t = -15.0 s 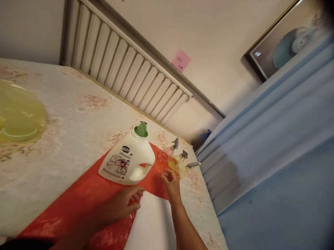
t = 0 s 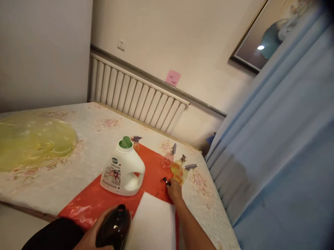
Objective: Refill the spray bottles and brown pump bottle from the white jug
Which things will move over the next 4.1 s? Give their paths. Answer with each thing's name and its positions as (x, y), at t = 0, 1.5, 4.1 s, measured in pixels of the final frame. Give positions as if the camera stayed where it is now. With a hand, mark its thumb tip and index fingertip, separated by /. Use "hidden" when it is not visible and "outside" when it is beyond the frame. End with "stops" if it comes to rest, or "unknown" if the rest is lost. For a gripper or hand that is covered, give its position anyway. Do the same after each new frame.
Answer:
white jug with green spout: (123, 171) (161, 179) (178, 209)
brown bottle: hidden (118, 204) (134, 185)
right hand: (168, 185)/(167, 182) (165, 175)/(169, 173) (170, 196)/(169, 184)

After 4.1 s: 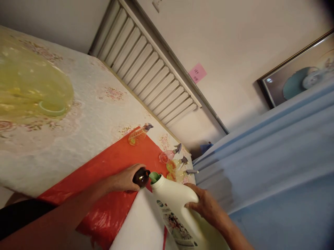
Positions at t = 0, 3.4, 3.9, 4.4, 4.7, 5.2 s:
white jug with green spout: (183, 215) (178, 212) (179, 212) (177, 209) (180, 210) (181, 217)
right hand: (185, 204)/(182, 189) (192, 249)/(190, 217) (192, 249)/(190, 217) (190, 231)/(187, 210) (190, 217)/(185, 197) (189, 206)/(182, 188)

